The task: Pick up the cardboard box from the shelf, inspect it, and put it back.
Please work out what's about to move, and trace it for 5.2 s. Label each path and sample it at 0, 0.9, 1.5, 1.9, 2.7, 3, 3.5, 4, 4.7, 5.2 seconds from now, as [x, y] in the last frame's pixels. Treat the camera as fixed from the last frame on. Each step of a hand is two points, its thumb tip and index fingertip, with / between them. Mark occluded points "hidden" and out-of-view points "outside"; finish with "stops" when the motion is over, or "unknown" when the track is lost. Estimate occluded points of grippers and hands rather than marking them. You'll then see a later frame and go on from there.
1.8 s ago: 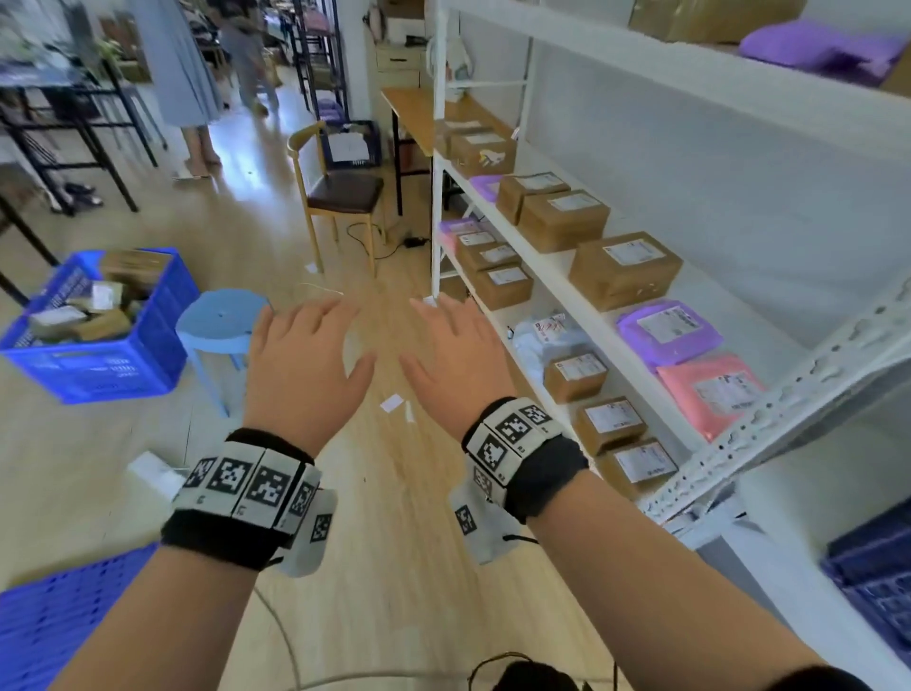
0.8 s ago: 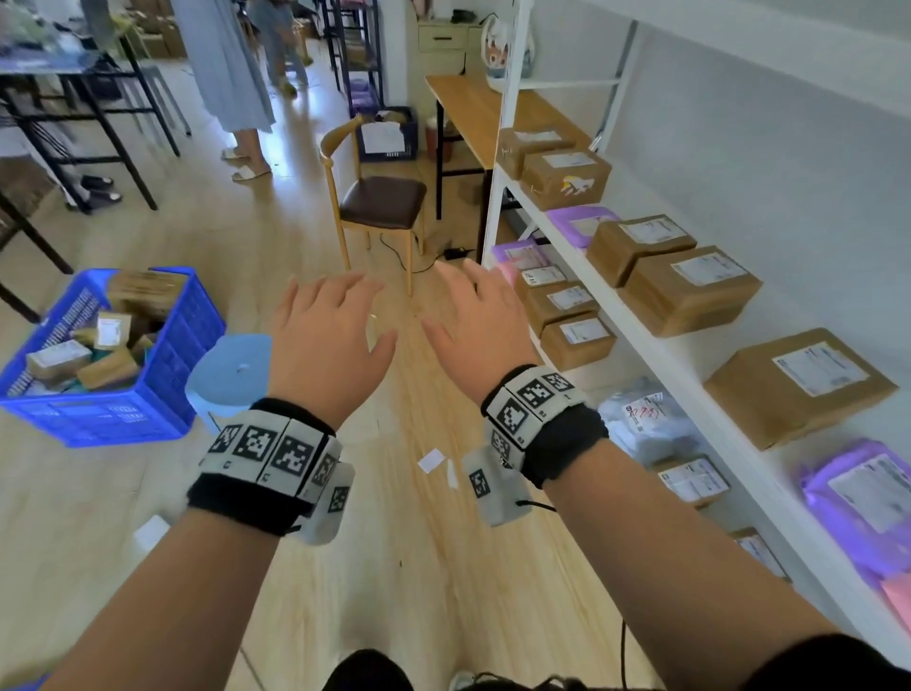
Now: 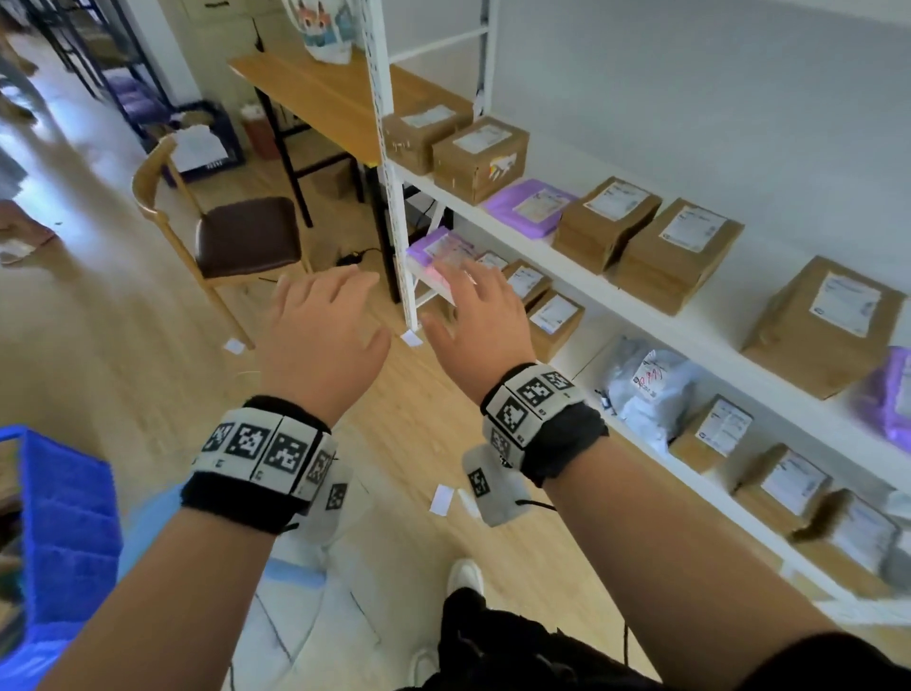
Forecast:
left hand: [381, 327]/[371, 277] [450, 203]/[451, 174] [497, 222]/[513, 206] [516, 274]/[532, 259] [543, 331]/[550, 313] [541, 332]/[545, 315] [540, 326]/[543, 309] [536, 323]/[545, 302] [535, 317]/[542, 299] [533, 330]/[539, 298]
right hand: [426, 306]/[444, 257] [481, 197]/[503, 173] [515, 240]/[546, 232] [532, 290]/[559, 285] [552, 328]/[575, 322] [550, 332]/[572, 330] [551, 333]/[570, 333] [592, 346]/[585, 338] [556, 345]/[569, 335] [544, 349]/[559, 337]

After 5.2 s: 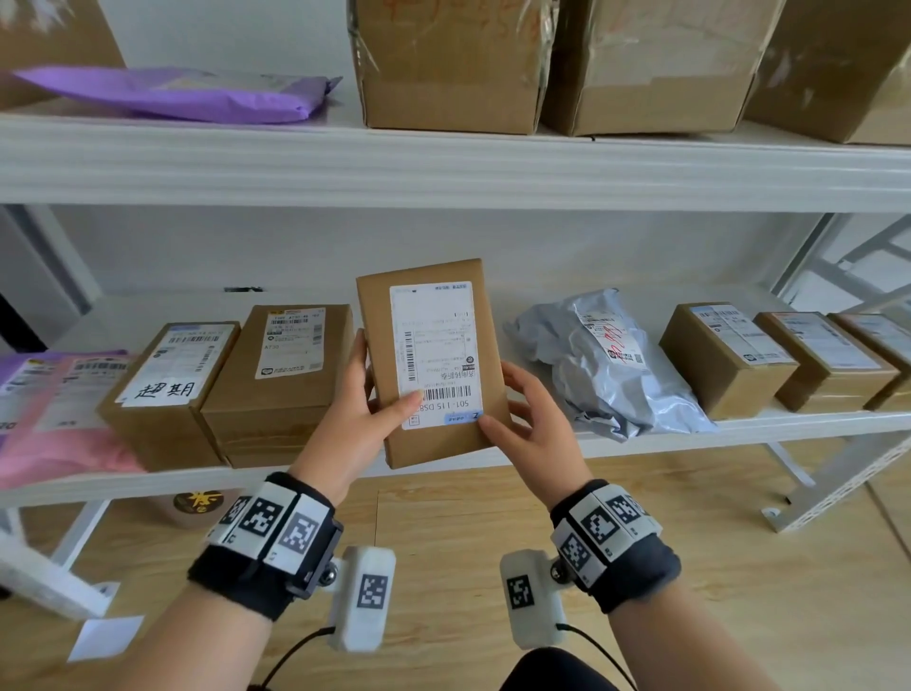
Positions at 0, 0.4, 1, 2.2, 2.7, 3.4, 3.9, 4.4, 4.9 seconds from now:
small cardboard box with blue-striped label: [431, 362] [446, 356] [430, 370] [442, 359] [442, 371] [452, 376] stops
left hand: [420, 394]/[376, 322] [416, 433]/[385, 364] [370, 358]/[360, 368] [434, 416]/[389, 344] [424, 419]/[404, 368] [431, 412]/[415, 366] [416, 399]/[385, 336] [310, 389]/[283, 327] [249, 438]/[214, 374]
right hand: [475, 416]/[496, 362] [480, 420]/[506, 390] [473, 426]/[467, 380] [479, 429]/[498, 351] [485, 426]/[487, 351] [492, 423]/[497, 354] [512, 420]/[499, 333] [389, 382]/[388, 314] [288, 436]/[314, 358]

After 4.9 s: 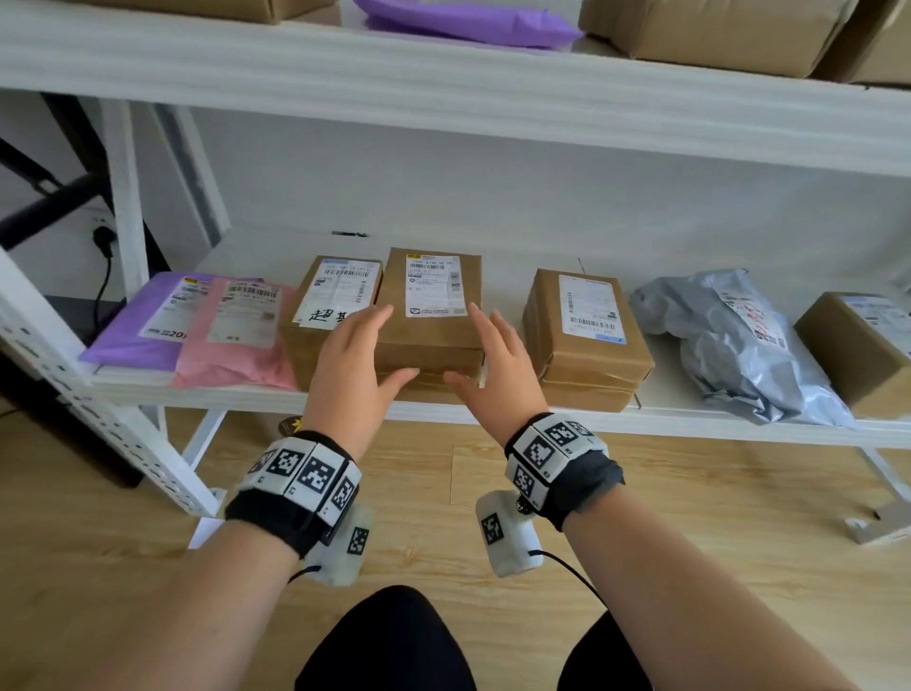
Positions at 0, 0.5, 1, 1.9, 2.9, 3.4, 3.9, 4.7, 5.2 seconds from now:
larger cardboard box with yellow-marked label: [430, 313] [426, 320] [429, 319] [473, 305] [482, 301] [478, 311] [488, 312] [462, 309] [464, 318]
left hand: [412, 369]/[384, 305] [405, 370]/[379, 308] [412, 371]/[390, 312] [449, 357]/[427, 284] [458, 376]/[431, 355] [449, 383]/[429, 348] [481, 371]/[486, 331] [390, 345]/[392, 331] [406, 352]/[397, 333]
right hand: [445, 372]/[473, 301] [435, 375]/[457, 311] [457, 367]/[460, 316] [511, 356]/[530, 289] [527, 368]/[539, 320] [528, 378]/[540, 325] [568, 377]/[551, 344] [485, 413]/[517, 334] [496, 403]/[530, 331]

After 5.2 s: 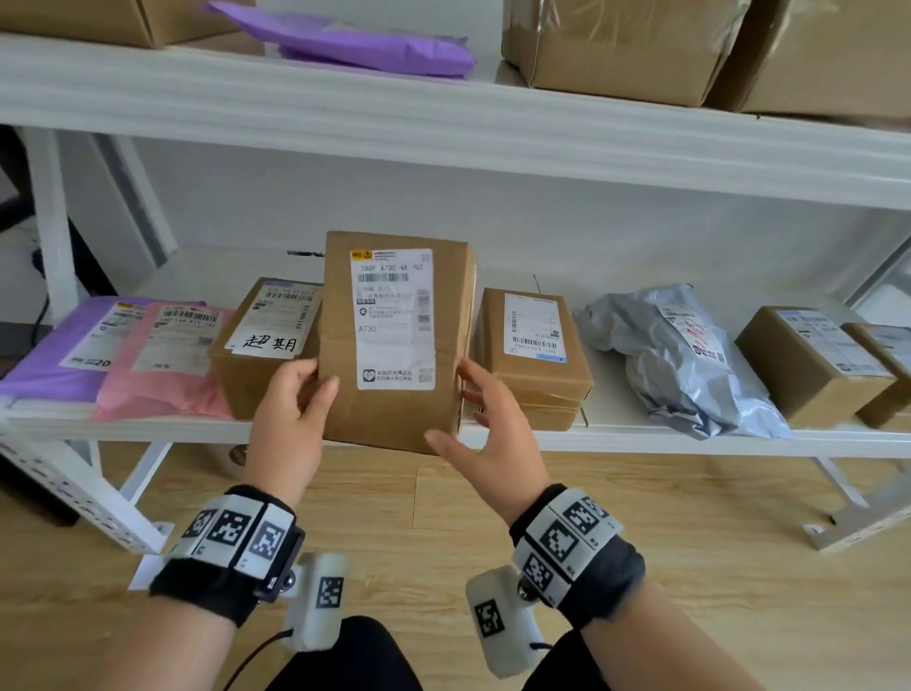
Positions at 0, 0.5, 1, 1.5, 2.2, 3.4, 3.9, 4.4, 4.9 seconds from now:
larger cardboard box with yellow-marked label: [397, 342] [416, 335] [410, 355] [418, 286] [402, 327] [406, 331] [403, 329] [405, 340] [405, 340]
left hand: [336, 378]/[329, 359] [357, 415]/[354, 387] [359, 429]/[356, 407] [349, 340]/[344, 298] [355, 294]/[348, 286] [401, 361]/[368, 326] [399, 360]/[365, 322] [349, 340]/[310, 284] [273, 359]/[214, 299]
right hand: [426, 430]/[463, 354] [470, 411]/[474, 376] [463, 422]/[467, 392] [468, 327]/[473, 300] [431, 318]/[442, 294] [418, 348]/[443, 323] [421, 348]/[444, 322] [412, 331]/[427, 292] [356, 335]/[364, 281]

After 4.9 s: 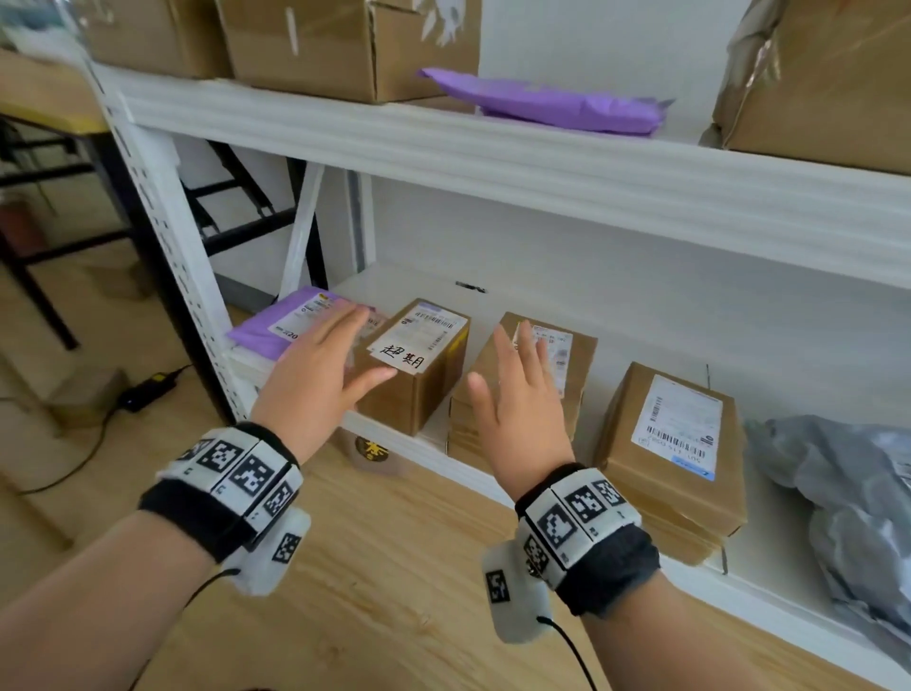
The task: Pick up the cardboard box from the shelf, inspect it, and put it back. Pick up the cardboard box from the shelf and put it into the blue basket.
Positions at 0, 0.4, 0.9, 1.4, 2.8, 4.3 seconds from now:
small cardboard box with handwritten characters on label: [411, 362] [411, 362] [411, 362] [411, 362] [405, 357] [367, 296]
left hand: [392, 370]/[367, 306] [363, 384]/[346, 312] [359, 386]/[361, 314] [338, 374]/[359, 302] [392, 377]/[397, 301] [343, 363]/[338, 266]
right hand: [469, 370]/[495, 321] [416, 360]/[452, 306] [379, 357]/[423, 311] [367, 369]/[421, 309] [383, 395]/[460, 349] [387, 336]/[383, 270]

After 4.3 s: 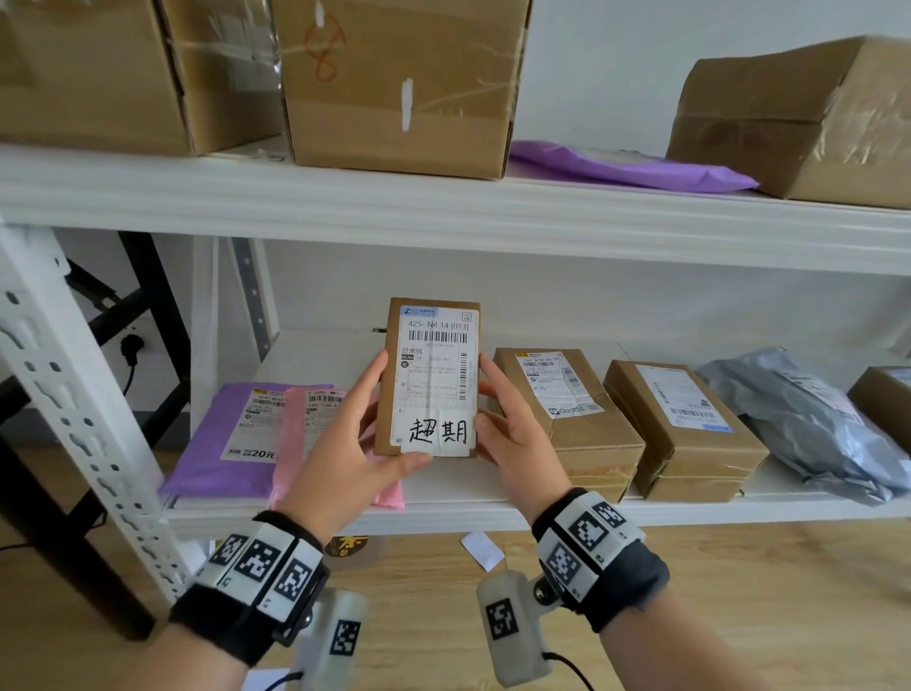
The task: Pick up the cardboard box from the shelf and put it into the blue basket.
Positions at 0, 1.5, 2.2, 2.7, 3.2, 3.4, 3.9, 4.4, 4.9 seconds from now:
small cardboard box with handwritten characters on label: [430, 378] [744, 403] [829, 375] outside hidden hidden hidden hidden hidden
left hand: [425, 460]/[385, 354] [752, 489]/[708, 351] [860, 457]/[804, 321] outside unknown
right hand: [470, 413]/[469, 346] [801, 464]/[830, 389] outside outside unknown

